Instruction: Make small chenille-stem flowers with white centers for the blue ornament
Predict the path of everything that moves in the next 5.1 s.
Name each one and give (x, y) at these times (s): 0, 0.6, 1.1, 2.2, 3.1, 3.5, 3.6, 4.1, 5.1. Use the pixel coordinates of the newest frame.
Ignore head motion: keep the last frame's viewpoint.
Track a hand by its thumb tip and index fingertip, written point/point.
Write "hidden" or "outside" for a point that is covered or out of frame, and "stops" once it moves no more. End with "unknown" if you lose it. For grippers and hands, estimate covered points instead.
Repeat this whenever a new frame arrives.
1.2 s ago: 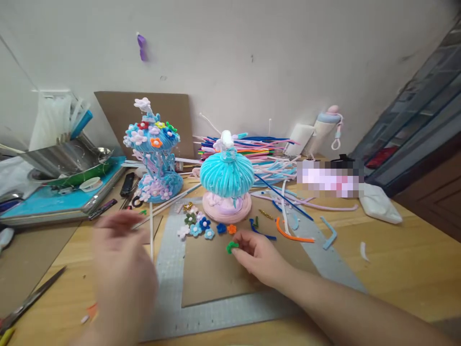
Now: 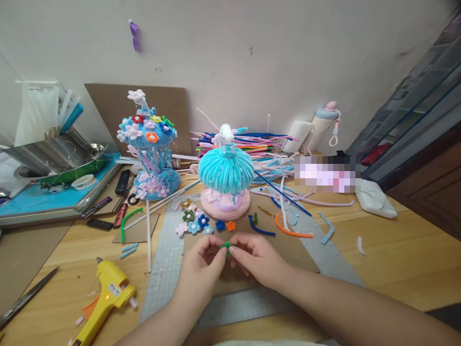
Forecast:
green chenille flower: (226, 246) (226, 250) (227, 246) (229, 248) (233, 256) (233, 257) (230, 250) (228, 245) (224, 238)
left hand: (228, 248)/(226, 247) (228, 252)/(227, 257) (230, 244)/(225, 247) (230, 249)/(227, 248) (232, 257)/(232, 256) (231, 255)/(230, 253) (231, 250)/(228, 248) (228, 249)/(225, 248) (214, 240)/(213, 231)
right hand: (229, 248)/(230, 257) (234, 253)/(236, 261) (233, 243)/(236, 251) (230, 250)/(231, 255) (233, 252)/(235, 254) (231, 250)/(234, 253) (229, 245)/(234, 249) (230, 248)/(232, 254) (227, 239)/(232, 244)

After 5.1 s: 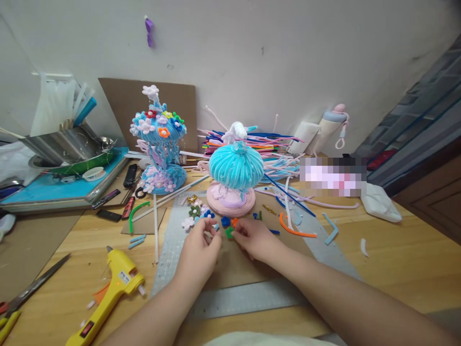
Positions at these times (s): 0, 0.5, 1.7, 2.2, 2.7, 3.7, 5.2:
left hand: (221, 233)/(220, 226) (230, 243)/(237, 230) (224, 240)/(234, 238) (231, 253)/(243, 253) (233, 269)/(249, 269) (235, 266)/(250, 267) (238, 271)/(249, 271)
right hand: (232, 234)/(237, 239) (268, 201)/(274, 216) unknown

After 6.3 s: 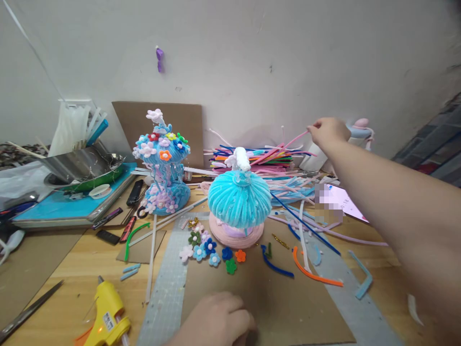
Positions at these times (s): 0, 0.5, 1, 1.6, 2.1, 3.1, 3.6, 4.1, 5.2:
pink chenille stem: (288, 143) (292, 182) (304, 325) (244, 293) (247, 311) (253, 290) (253, 310) (242, 305) outside
translucent glue stick: (152, 258) (152, 258) (152, 258) (152, 258) (152, 258) (157, 233) (259, 294) (252, 292) outside
left hand: (245, 329)/(252, 333) (246, 344)/outside (232, 281)/(240, 291) (244, 300)/(241, 307) (252, 314)/(246, 327) (154, 247)/(151, 250) (258, 323)/(252, 317) (246, 304)/(241, 318) outside

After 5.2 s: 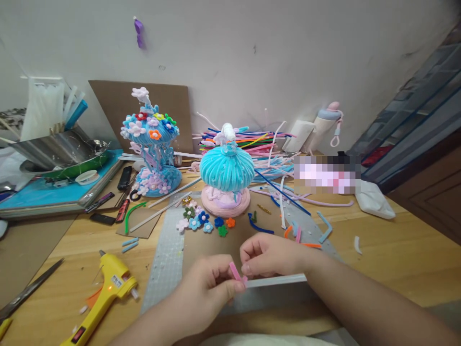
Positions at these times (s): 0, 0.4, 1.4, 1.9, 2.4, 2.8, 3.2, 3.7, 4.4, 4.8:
pink chenille stem: (240, 276) (227, 252) (233, 262) (226, 248) (232, 264) (237, 277) (225, 250) (237, 285) (224, 242) (232, 261)
translucent glue stick: (263, 282) hidden hidden (233, 239) (242, 259) (245, 282) (236, 244) (251, 288) (232, 235) (229, 264)
left hand: (245, 279)/(236, 292) (232, 252)/(226, 266) (238, 263)/(229, 278) (228, 243)/(218, 256) (234, 263)/(225, 275) (242, 281)/(228, 288) (230, 245)/(215, 257) (240, 282)/(223, 287) (223, 241)/(212, 253) (229, 260)/(226, 271)
right hand: (240, 273)/(248, 274) (241, 263)/(239, 267) (243, 264)/(244, 270) (243, 257)/(228, 255) (236, 268)/(236, 270) (245, 271)/(244, 280) (242, 260)/(234, 261) (239, 276)/(244, 274) (241, 254)/(232, 254) (238, 256)/(230, 254)

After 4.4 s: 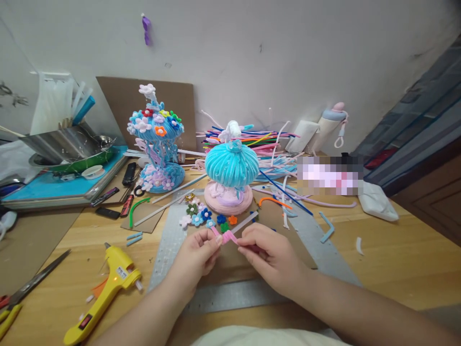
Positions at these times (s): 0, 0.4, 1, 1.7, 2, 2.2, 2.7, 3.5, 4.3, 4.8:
pink chenille stem: (228, 236) (235, 255) (237, 253) (232, 252) (232, 252) (232, 249) (241, 255) (231, 249) (247, 259) (253, 254)
translucent glue stick: (236, 229) (234, 256) (233, 263) (222, 273) (223, 275) (224, 275) (228, 265) (225, 273) (229, 258) (243, 255)
left hand: (227, 236)/(216, 247) (232, 253)/(229, 264) (241, 255)/(230, 278) (234, 242)/(230, 245) (233, 240)/(230, 245) (235, 241)/(230, 245) (235, 250)/(236, 251) (236, 245)/(234, 248) (236, 250)/(237, 250) (243, 264)/(238, 272)
right hand: (244, 249)/(235, 249) (242, 250)/(233, 248) (243, 254)/(235, 268) (240, 252)/(233, 261) (237, 258)/(232, 259) (236, 255)/(236, 263) (237, 251)/(242, 259) (237, 255)/(241, 267) (234, 252)/(236, 262) (239, 259)/(243, 254)

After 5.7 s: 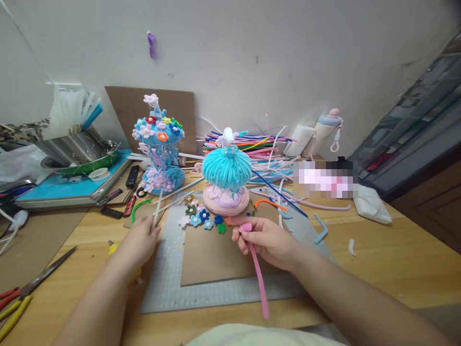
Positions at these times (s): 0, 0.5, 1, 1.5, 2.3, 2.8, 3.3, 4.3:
pink chenille stem: (249, 240) (252, 256) (232, 230) (238, 239) (241, 245) (240, 247) (236, 246) (231, 239)
translucent glue stick: (158, 211) (158, 225) stops
left hand: (160, 225)/(161, 220) (242, 245)/(243, 243) (221, 225)/(223, 226) (233, 240)/(235, 236) (241, 248)/(238, 246) (241, 250)/(238, 248) (234, 234)/(235, 244) (238, 241)/(232, 238)
right hand: (242, 235)/(233, 223) (245, 235)/(228, 247) (257, 225)/(249, 224) (257, 230)/(267, 253) (251, 240)/(264, 253) (250, 243)/(265, 255) (241, 233)/(242, 241) (245, 227)/(243, 231)

